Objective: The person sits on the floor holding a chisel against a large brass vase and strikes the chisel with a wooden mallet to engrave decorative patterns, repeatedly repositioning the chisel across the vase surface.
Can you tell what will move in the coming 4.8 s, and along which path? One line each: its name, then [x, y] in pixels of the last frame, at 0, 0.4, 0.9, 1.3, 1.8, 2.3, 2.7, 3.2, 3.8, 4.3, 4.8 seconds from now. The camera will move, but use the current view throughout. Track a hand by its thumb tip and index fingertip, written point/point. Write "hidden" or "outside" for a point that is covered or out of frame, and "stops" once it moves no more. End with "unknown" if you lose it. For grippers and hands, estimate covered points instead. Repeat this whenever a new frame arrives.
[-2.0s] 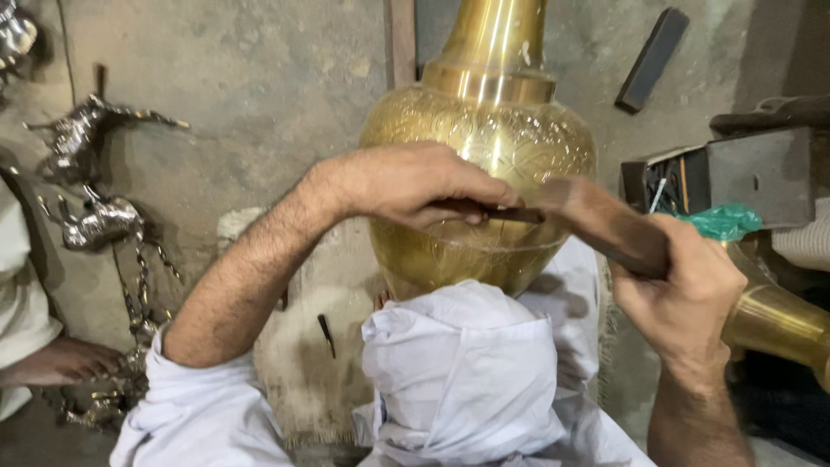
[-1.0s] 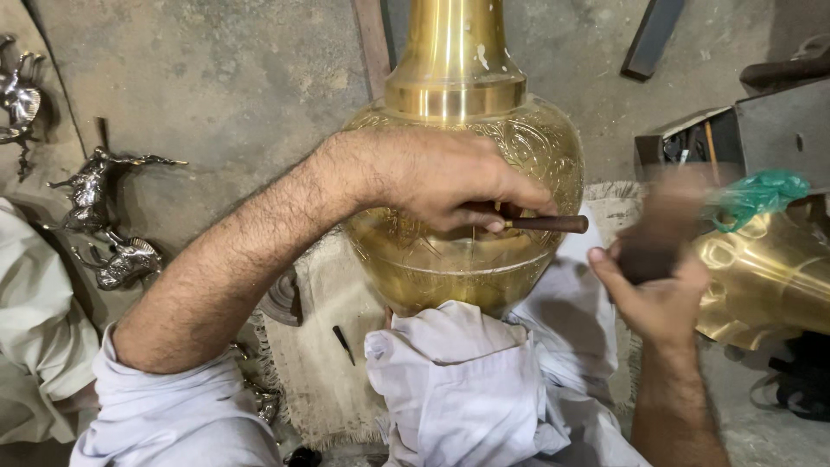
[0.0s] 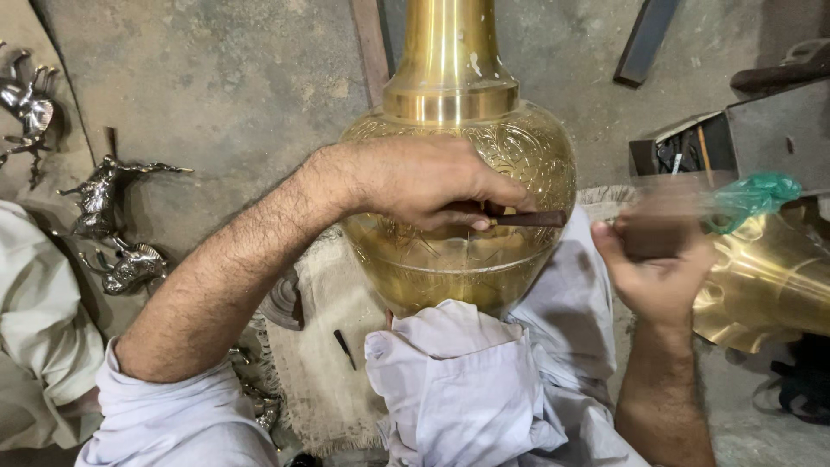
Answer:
dark engraving chisel: [521, 221] [513, 217] [511, 215] [502, 213] [502, 214] [494, 211] [484, 208] [480, 201] [480, 178] [483, 175] [484, 158]
wooden bar mallet: [664, 221] [612, 215] [643, 221] [601, 208] [634, 205] [730, 184] [591, 185] [588, 171] [720, 49] [579, 108] [573, 83]
left hand: [494, 236]/[534, 213] [485, 233]/[528, 210] [480, 232]/[515, 208] [477, 232]/[513, 206] [475, 234]/[514, 205] [466, 231]/[508, 199] [464, 228]/[500, 198] [461, 221]/[499, 181] [465, 212]/[490, 162] [470, 203]/[492, 150] [473, 191]/[481, 142]
right hand: [601, 230]/[631, 217] [597, 222]/[629, 200] [598, 216]/[628, 205] [605, 211]/[631, 191] [604, 203]/[628, 187] [603, 197]/[633, 172] [610, 183]/[625, 164] [610, 181]/[628, 148] [618, 135]/[643, 114] [613, 132]/[634, 104] [604, 106]/[631, 72]

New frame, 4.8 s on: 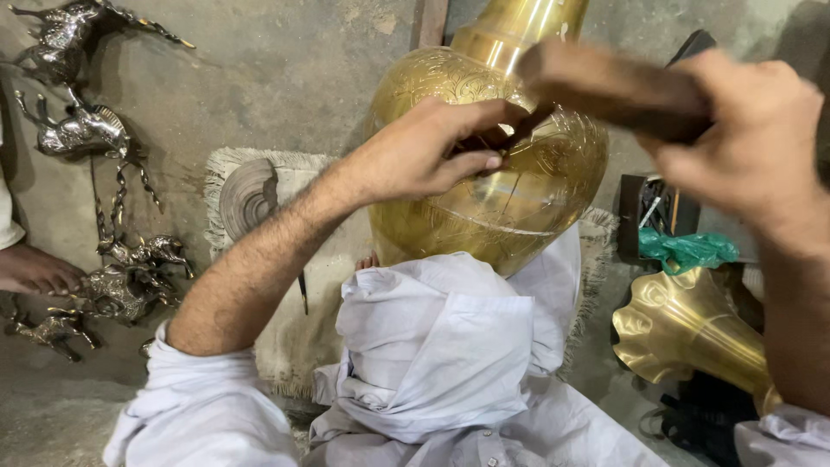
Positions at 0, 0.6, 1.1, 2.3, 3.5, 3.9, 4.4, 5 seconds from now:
dark engraving chisel: [521, 131] [480, 116] [472, 121] [471, 129] [471, 139] [468, 142] [463, 144] [463, 155]
wooden bar mallet: [620, 91] [630, 22] outside outside outside [524, 47] [514, 62] [646, 51]
left hand: [500, 160]/[524, 115] [480, 152]/[477, 108] [475, 150]/[473, 109] [480, 155]/[474, 111] [481, 163]/[473, 125] [481, 168]/[469, 125] [474, 174]/[459, 137] [472, 183]/[457, 144]
right hand: [638, 120]/[674, 97] [622, 82]/[634, 38] [609, 63]/[611, 0] [579, 52]/outside [589, 71]/[601, 19] [581, 77]/[579, 13] [578, 86]/[573, 28] [588, 97]/[597, 68]

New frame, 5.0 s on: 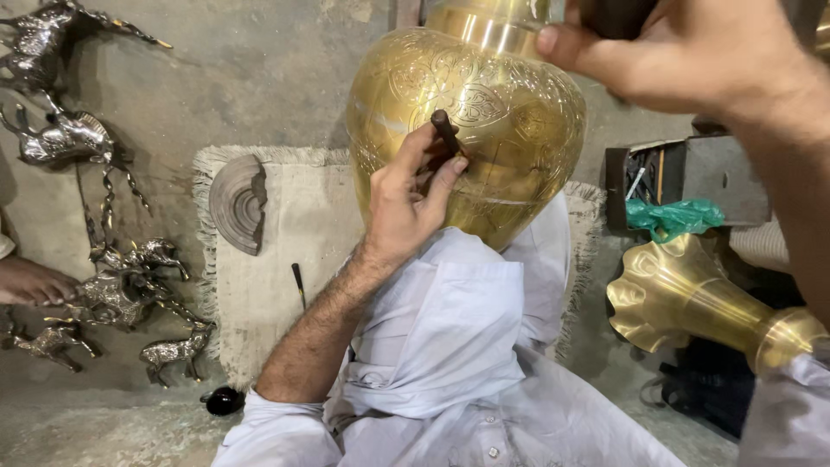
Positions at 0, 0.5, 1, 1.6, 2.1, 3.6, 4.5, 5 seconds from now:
dark engraving chisel: [447, 136] [448, 141] [450, 146] [450, 154] [445, 103] [435, 114] [470, 102] [485, 104]
wooden bar mallet: [616, 16] [593, 19] [635, 21] [547, 90] [617, 49] [477, 29] [545, 11] [636, 17]
left hand: [458, 164]/[441, 126] [457, 169]/[448, 134] [456, 173]/[445, 137] [449, 173]/[440, 140] [455, 130]/[443, 93] [453, 139]/[441, 100] [470, 139]/[471, 91] [481, 139]/[481, 86]
right hand: [563, 66]/[571, 37] [570, 69]/[578, 18] [587, 78]/[596, 41] [631, 84]/[630, 39] [603, 114]/[619, 81] [570, 38]/[554, 20] [582, 59]/[593, 18] [591, 64]/[598, 0]

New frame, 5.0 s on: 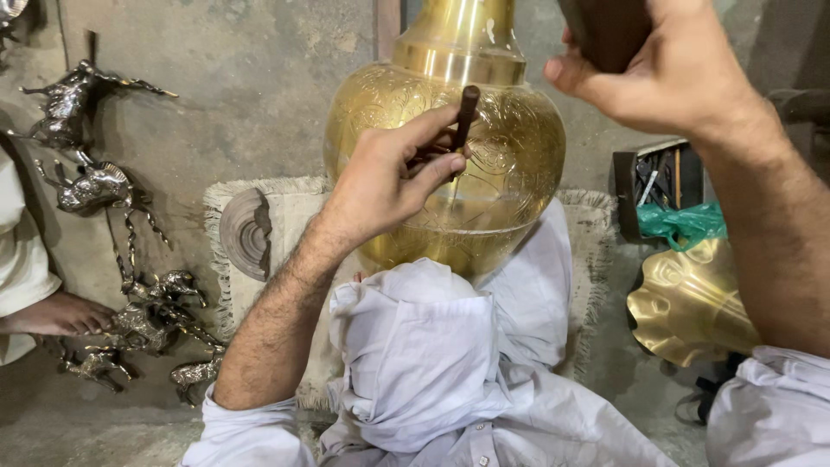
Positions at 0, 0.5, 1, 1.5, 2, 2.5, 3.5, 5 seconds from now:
dark engraving chisel: [463, 127] [469, 130] [469, 128] [472, 127] [469, 134] [469, 129] [474, 143] [470, 168]
wooden bar mallet: [607, 29] [530, 62] [567, 36] [530, 73] [571, 23] [602, 14] [528, 90] [607, 100]
left hand: [461, 163]/[459, 110] [463, 166]/[467, 114] [462, 165]/[469, 120] [463, 165]/[472, 116] [462, 169]/[473, 115] [462, 167]/[471, 122] [464, 179]/[477, 123] [462, 204]/[475, 159]
right hand: [567, 80]/[564, 16] [573, 94]/[587, 39] [574, 85]/[594, 44] [575, 87]/[598, 42] [577, 96]/[593, 58] [577, 95]/[596, 66] [567, 99]/[592, 66] [641, 128]/[643, 99]

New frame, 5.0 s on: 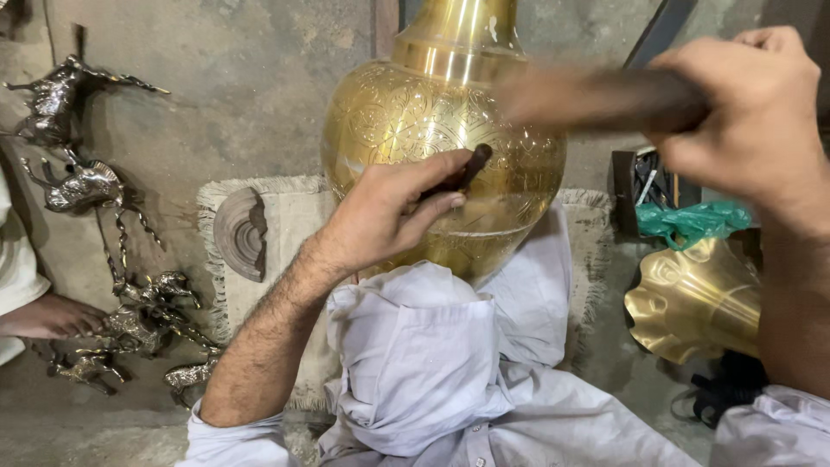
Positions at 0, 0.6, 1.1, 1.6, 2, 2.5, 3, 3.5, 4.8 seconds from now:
dark engraving chisel: [471, 169] [470, 174] [468, 178] [465, 184] [467, 187] [437, 200] [431, 192] [446, 194] [524, 196]
wooden bar mallet: [610, 100] [708, 68] [693, 73] [638, 119] [593, 133] [642, 123] [556, 123] [580, 110] [583, 225]
left hand: [463, 205]/[477, 159] [462, 207]/[474, 158] [458, 209]/[471, 164] [456, 212]/[468, 173] [455, 209]/[468, 172] [444, 217]/[451, 183] [437, 213]/[434, 178] [453, 221]/[449, 198] [495, 206]/[541, 192]
right hand: [643, 128]/[646, 99] [649, 131]/[654, 97] [644, 124]/[663, 93] [649, 139]/[651, 106] [669, 130]/[670, 100] [674, 160]/[673, 111] [639, 144]/[634, 93] [683, 160]/[651, 110] [564, 252]/[589, 231]

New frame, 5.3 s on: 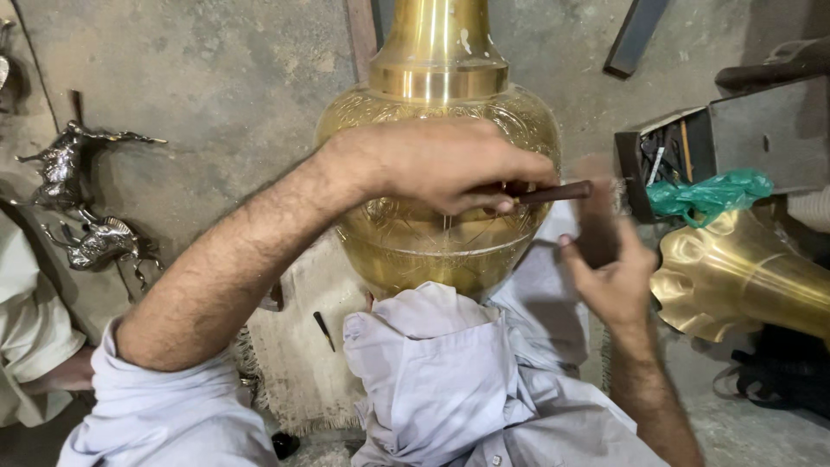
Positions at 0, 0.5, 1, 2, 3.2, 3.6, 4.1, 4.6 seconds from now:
dark engraving chisel: [546, 195] [547, 210] [539, 227] [527, 246] [519, 246] [516, 245] [514, 238] [509, 230]
wooden bar mallet: [597, 214] [556, 240] [558, 263] [638, 307] [651, 310] [659, 301] [662, 286] [566, 253]
left hand: [512, 215]/[552, 195] [503, 226]/[555, 210] [478, 231]/[540, 232] [485, 246]/[521, 249] [476, 246]/[515, 247] [475, 240]/[511, 243] [474, 239]/[512, 241] [473, 232]/[507, 234]
right hand: [563, 233]/[587, 221] [533, 251]/[554, 234] [519, 287]/[528, 276] [547, 264]/[577, 259] [562, 251]/[595, 248] [567, 249]/[591, 247] [560, 238]/[587, 231] [559, 245]/[576, 231]

